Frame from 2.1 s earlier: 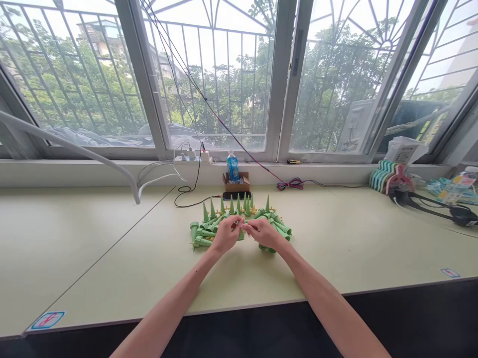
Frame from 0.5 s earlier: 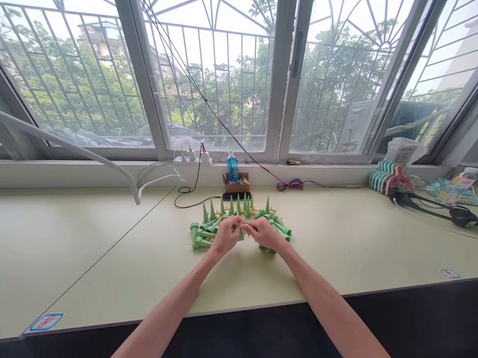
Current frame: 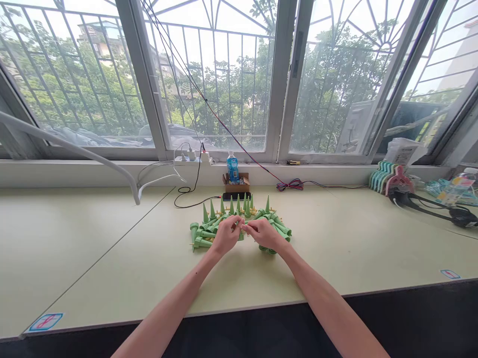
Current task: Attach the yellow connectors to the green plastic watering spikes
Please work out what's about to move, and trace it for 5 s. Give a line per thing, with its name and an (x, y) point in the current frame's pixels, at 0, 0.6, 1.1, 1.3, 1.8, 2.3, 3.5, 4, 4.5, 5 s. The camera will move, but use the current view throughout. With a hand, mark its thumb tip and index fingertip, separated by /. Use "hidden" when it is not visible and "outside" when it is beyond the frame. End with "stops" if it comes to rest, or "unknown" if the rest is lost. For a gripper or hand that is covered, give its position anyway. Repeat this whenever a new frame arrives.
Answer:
left hand: (243, 221)/(242, 229) (243, 220)/(240, 230) (243, 220)/(242, 230) (243, 221)/(241, 231) (242, 221)/(241, 231) (243, 220)/(242, 229) (245, 221)/(242, 210) stops
right hand: (244, 227)/(254, 236) (244, 226)/(253, 237) (244, 227)/(254, 237) (244, 227)/(255, 236) (244, 227)/(255, 237) (244, 227)/(253, 236) (246, 223)/(252, 234) (248, 218)/(255, 231) (251, 215)/(256, 228) (248, 219)/(254, 228)

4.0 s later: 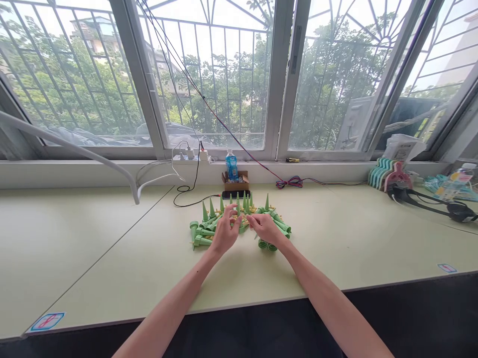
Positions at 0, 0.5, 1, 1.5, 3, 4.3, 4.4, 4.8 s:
green plastic watering spike: (240, 224) (238, 223) (238, 222) (240, 223) (246, 219) (279, 204) (278, 202) (263, 204)
left hand: (242, 216)/(239, 207) (241, 215)/(237, 207) (241, 216)/(238, 206) (243, 218)/(239, 207) (250, 227)/(248, 212) (246, 221)/(247, 224) (246, 222)/(246, 225) (249, 226)/(248, 232)
right hand: (247, 216)/(255, 229) (251, 213)/(256, 226) (248, 217)/(254, 226) (249, 217)/(257, 227) (248, 218)/(254, 223) (281, 197)/(279, 200) (281, 197)/(278, 199) (268, 201)/(265, 203)

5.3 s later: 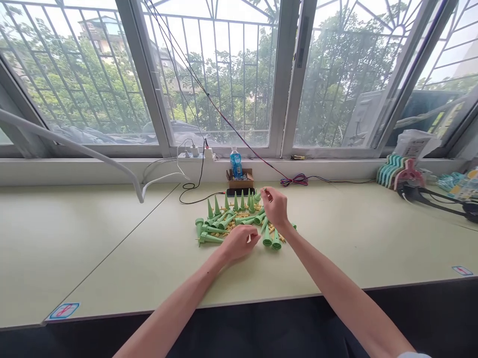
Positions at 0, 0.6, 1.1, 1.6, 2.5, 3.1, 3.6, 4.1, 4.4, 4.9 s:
green plastic watering spike: (210, 238) (210, 238) (210, 238) (210, 238) (209, 238) (209, 239) (235, 205) (256, 221) (258, 226) (252, 220)
right hand: (263, 190)/(260, 195) (254, 178)/(256, 185) (253, 186)/(255, 192) (255, 181)/(258, 175) (212, 240)/(208, 242) (215, 237)/(212, 242) (231, 207)/(231, 205) (254, 214)/(255, 217) (256, 222)/(260, 227) (253, 217)/(262, 225)

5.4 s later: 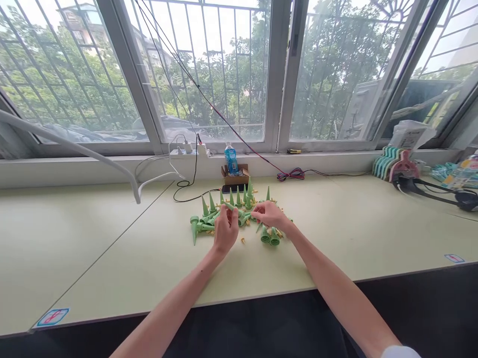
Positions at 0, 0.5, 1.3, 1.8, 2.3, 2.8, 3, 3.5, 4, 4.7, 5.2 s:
green plastic watering spike: (229, 207) (225, 207) (251, 237) (252, 239) (250, 233) (247, 229) (245, 227) (243, 223) (237, 216) (239, 216) (242, 216)
small yellow connector: hidden hidden hidden hidden hidden hidden hidden (260, 205) (253, 205) stops
left hand: (237, 210)/(235, 215) (233, 209)/(230, 215) (254, 227)/(244, 233) (262, 243)/(255, 242) (256, 237)/(253, 239) (255, 230)/(252, 236) (254, 227)/(249, 233) (251, 224)/(243, 229) (244, 212)/(238, 224) (246, 215)/(237, 225) (249, 221)/(239, 227)
right hand: (252, 215)/(254, 221) (247, 236)/(238, 238) (269, 235)/(270, 230) (266, 228)/(267, 226) (268, 230)/(269, 226) (268, 231)/(269, 228) (267, 229)/(269, 226) (263, 210)/(265, 212) (255, 206)/(255, 211) stops

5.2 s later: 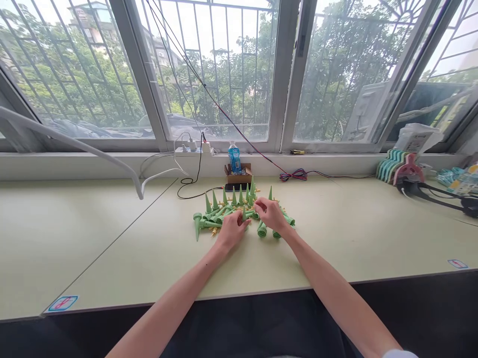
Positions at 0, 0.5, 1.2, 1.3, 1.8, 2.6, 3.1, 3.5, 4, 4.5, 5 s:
left hand: (251, 219)/(241, 225) (250, 215)/(241, 213) (250, 216)/(244, 212) (251, 216)/(248, 215) (249, 214)/(250, 216) (247, 213)/(245, 208) (248, 216)/(244, 224) (247, 212)/(238, 221) (245, 208)/(236, 219) (246, 208)/(236, 218) (248, 213)/(245, 214)
right hand: (257, 206)/(255, 210) (256, 206)/(256, 211) (253, 205)/(256, 212) (253, 205)/(256, 213) (252, 206)/(254, 213) (256, 204)/(259, 211) (255, 205)/(259, 212) (254, 207)/(258, 214) (250, 212)/(254, 218) stops

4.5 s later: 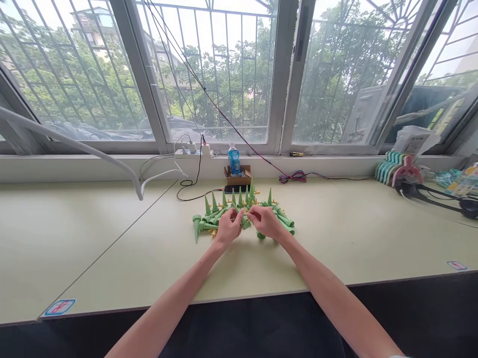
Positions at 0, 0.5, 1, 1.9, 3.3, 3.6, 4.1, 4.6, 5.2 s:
left hand: (246, 210)/(236, 220) (248, 215)/(245, 216) (243, 215)/(247, 214) (249, 212)/(247, 215) (247, 212)/(245, 208) (240, 205)/(243, 217) (244, 208)/(250, 222) (250, 214)/(247, 212) (251, 218)/(246, 218)
right hand: (249, 215)/(253, 221) (250, 213)/(255, 220) (253, 210)/(256, 216) (253, 209)/(256, 216) (253, 208)/(256, 216) (254, 206)/(255, 213) (253, 207)/(255, 214) stops

